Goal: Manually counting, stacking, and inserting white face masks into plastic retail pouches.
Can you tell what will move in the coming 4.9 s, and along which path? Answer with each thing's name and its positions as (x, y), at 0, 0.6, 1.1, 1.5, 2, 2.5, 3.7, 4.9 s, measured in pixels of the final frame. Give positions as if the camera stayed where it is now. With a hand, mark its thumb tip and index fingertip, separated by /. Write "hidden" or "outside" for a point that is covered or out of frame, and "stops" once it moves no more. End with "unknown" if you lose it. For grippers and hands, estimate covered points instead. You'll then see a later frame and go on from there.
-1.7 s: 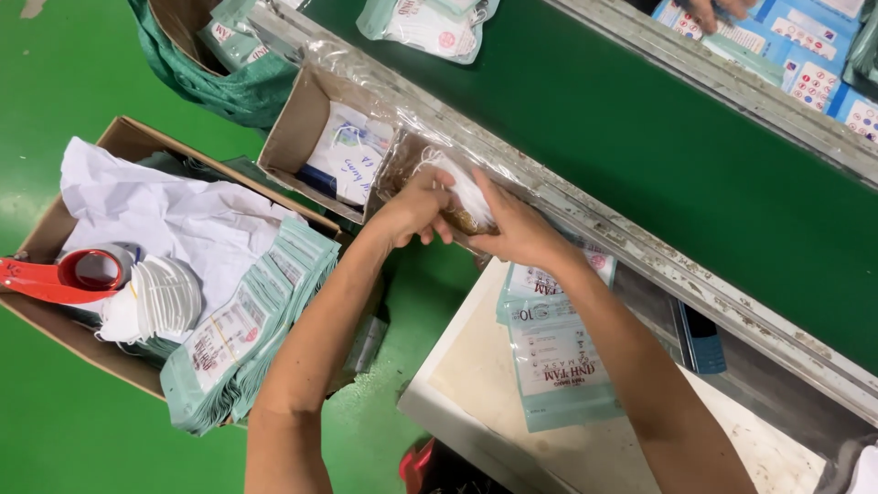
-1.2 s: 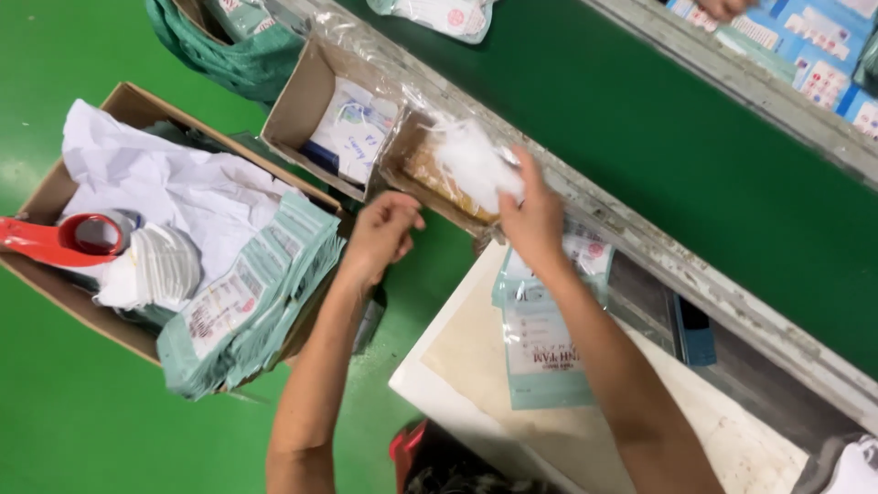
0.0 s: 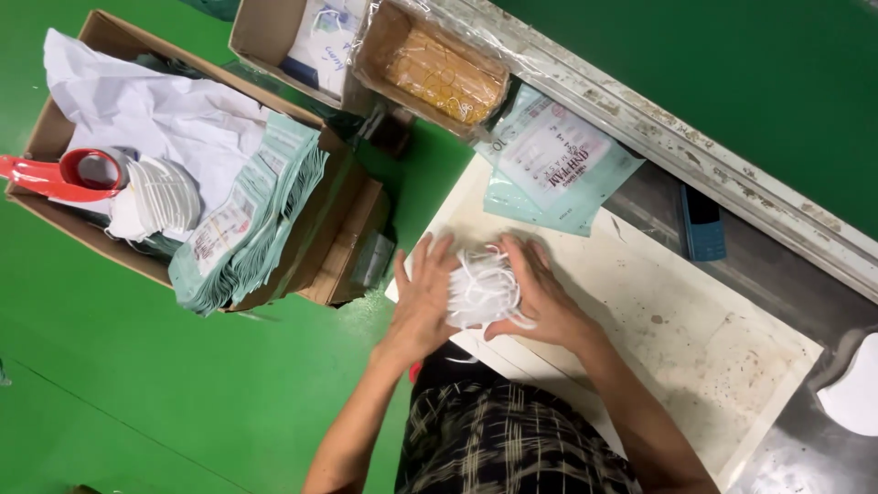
stack of white face masks: (481, 290) (472, 296) (620, 315) (545, 337) (374, 387) (414, 398) (492, 322) hidden
banded bundle of white face masks: (154, 199) (154, 199) (169, 214) (182, 220) (300, 226) (465, 285) (504, 307) (430, 377)
left hand: (473, 324)/(465, 252) (476, 314)/(469, 278) (126, 236)/(137, 237) (172, 213)/(180, 215) (292, 253)/(282, 224) (417, 323)/(432, 235) (505, 336)/(488, 263) (487, 400)/(523, 348)
right hand: (484, 332)/(499, 230) (502, 306)/(497, 268) (691, 290)/(660, 281) unknown

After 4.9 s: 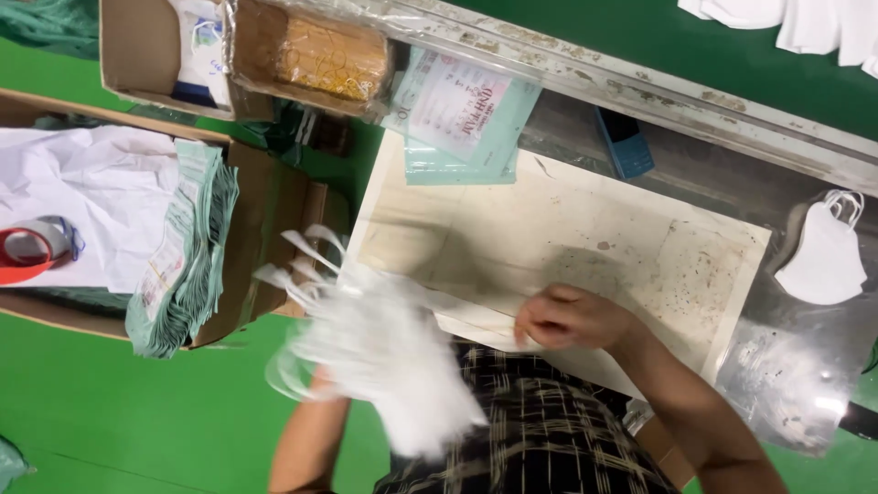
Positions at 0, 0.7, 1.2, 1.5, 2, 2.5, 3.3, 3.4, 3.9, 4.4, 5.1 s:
banded bundle of white face masks: (384, 357) (441, 292) (190, 248) (98, 230) stops
stack of teal plastic pouches: (461, 115) (461, 115) (461, 115) (477, 107) (493, 99) (518, 96) (486, 98) stops
stack of white face masks: hidden hidden hidden hidden hidden outside outside outside (709, 220) (641, 237) (605, 322)
left hand: (456, 367)/(485, 307) (407, 319)/(410, 269) (144, 278)/(149, 267) (55, 293)/outside (442, 175)/(445, 144) (553, 114)/(557, 89) outside outside (652, 252)/(691, 159) (608, 273)/(609, 197) (580, 286)/(584, 263)
right hand: (603, 242)/(518, 278) (535, 253)/(503, 271) (525, 161)/(519, 155) (490, 158)/(494, 112) (499, 183)/(503, 144) (646, 187)/(655, 170) outside outside (680, 238)/(727, 175) (621, 266)/(682, 196) (748, 259)/(736, 225)

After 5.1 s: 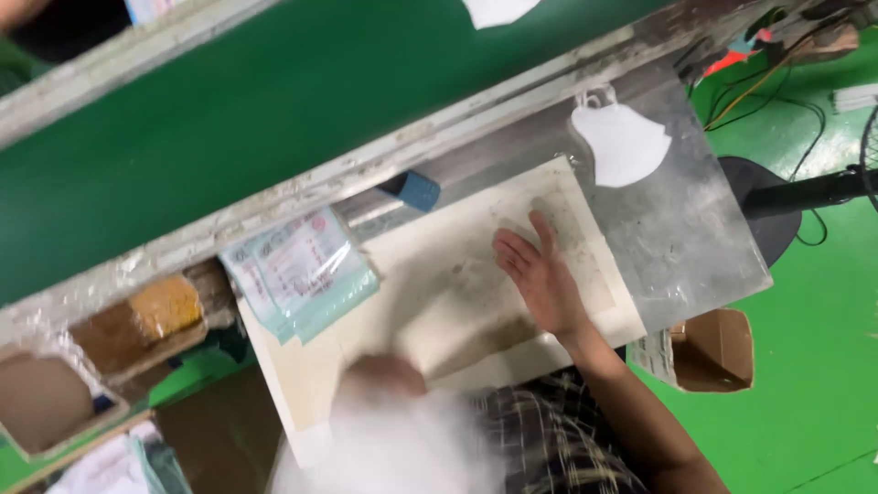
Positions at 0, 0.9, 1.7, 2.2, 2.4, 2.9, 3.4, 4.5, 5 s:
stack of white face masks: (391, 446) (437, 323) (433, 333) (448, 348) (474, 327) (419, 306) (423, 339) hidden hidden
teal and clear plastic pouch: hidden (307, 282) (336, 291) (389, 342) (418, 271) (325, 333) (411, 340) (425, 340) (409, 352)
left hand: (406, 395)/(398, 373) (451, 327)/(421, 301) (375, 338)/(373, 332) (445, 359)/(444, 350) (423, 362)/(399, 343) (407, 335)/(387, 308) (493, 406)/(484, 388) (408, 341)/(402, 328) (423, 337)/(420, 332)
right hand: (545, 249)/(531, 220) (452, 330)/(449, 265) (446, 313)/(442, 302) (454, 320)/(454, 317) (474, 302)/(466, 294) (455, 325)/(442, 301) (477, 316)/(475, 310) (468, 322)/(460, 301) (443, 329)/(442, 326)

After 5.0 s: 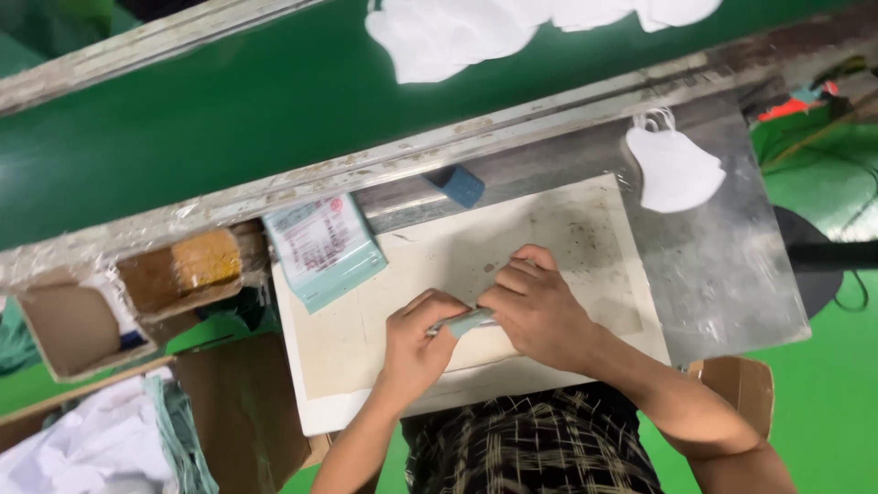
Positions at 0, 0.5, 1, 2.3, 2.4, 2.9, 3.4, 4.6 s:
teal and clear plastic pouch: (464, 322) (196, 130) (114, 81) stops
stack of white face masks: (439, 36) (439, 36) (485, 34) (505, 283) (501, 277) (492, 313) (417, 245) (483, 288)
left hand: (466, 315)/(465, 309) (164, 164)/(123, 165) (470, 6)/(413, 20) (517, 318)/(485, 253) (513, 309)/(477, 253) (476, 303)/(466, 280) (431, 306)/(427, 274) (494, 300)/(475, 272)
right hand: (488, 312)/(488, 308) (554, 139)/(556, 113) (539, 61)/(536, 25) (512, 302)/(523, 220) (513, 308)/(522, 222) (565, 295)/(572, 208) (782, 371)/(745, 336) (493, 309)/(501, 251)

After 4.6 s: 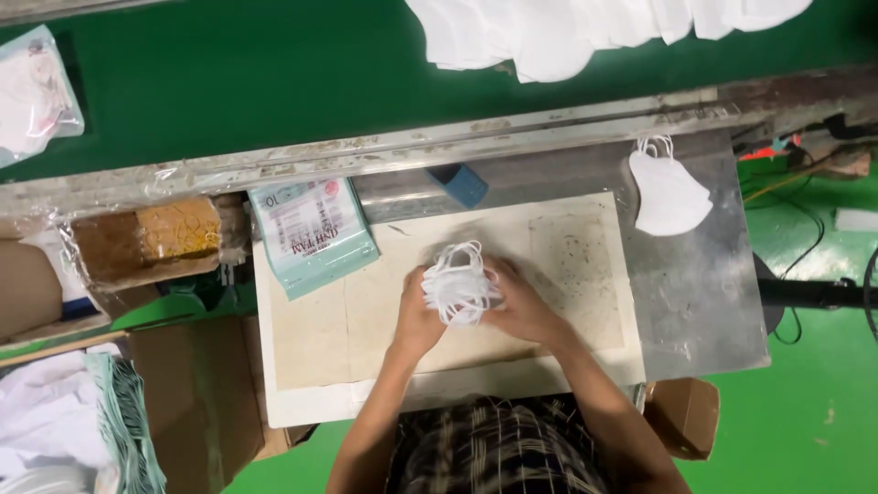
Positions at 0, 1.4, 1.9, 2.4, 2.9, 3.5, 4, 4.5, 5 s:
stack of white face masks: (460, 288) (460, 332) (444, 289) (439, 307) hidden hidden hidden hidden hidden
teal and clear plastic pouch: (316, 231) (395, 315) (346, 278) (427, 305) (450, 329) (447, 328) (169, 117) (106, 68) (106, 68)
stack of white face masks: hidden hidden outside outside outside outside outside (483, 12) (513, 164)
left hand: (468, 300)/(449, 270) (441, 333)/(441, 323) (429, 313)/(409, 284) (502, 391)/(511, 375) (404, 310)/(403, 299) (422, 316)/(419, 302) (112, 200)/(96, 190) outside/(377, 8) (463, 211)/(457, 133)
right hand: (467, 309)/(478, 251) (453, 301)/(446, 292) (497, 283)/(481, 251) (499, 313)/(494, 302) (501, 325)/(495, 302) (487, 313)/(491, 311) (547, 232)/(553, 198) (511, 69)/(532, 41) (530, 191)/(556, 95)

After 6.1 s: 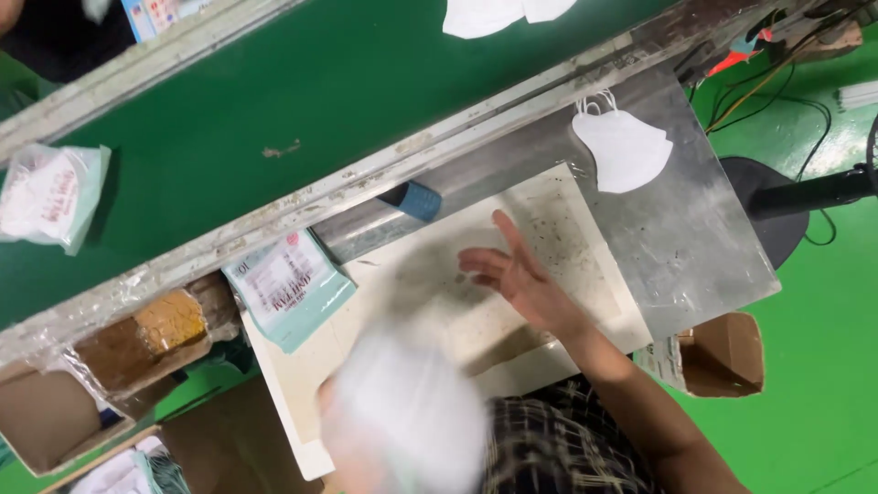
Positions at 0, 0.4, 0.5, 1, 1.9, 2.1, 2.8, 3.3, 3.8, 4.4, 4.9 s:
stack of white face masks: (409, 412) (368, 318) (425, 431) (427, 304) (432, 315) (432, 308) (426, 354) (407, 339) (386, 353) hidden hidden
teal and clear plastic pouch: hidden hidden hidden (284, 288) (291, 287) (309, 304) (352, 296) (328, 338) (379, 355) (404, 351) (409, 354)
left hand: (407, 359)/(388, 334) (383, 397)/(372, 376) (389, 406)/(376, 382) (415, 339)/(394, 315) (321, 327)/(309, 311) (351, 344)/(344, 325) (403, 348)/(400, 343) (403, 350)/(393, 332) (458, 368)/(467, 370) (372, 352)/(368, 336) (382, 349)/(381, 337)
right hand: (512, 270)/(495, 216) (523, 251)/(503, 221) (523, 249)/(497, 220) (470, 291)/(442, 263) (448, 297)/(440, 281) (449, 289)/(440, 276) (432, 319)/(429, 315) (445, 285)/(436, 262) (447, 323)/(430, 310) (454, 321)/(444, 304) (449, 322)/(445, 296)

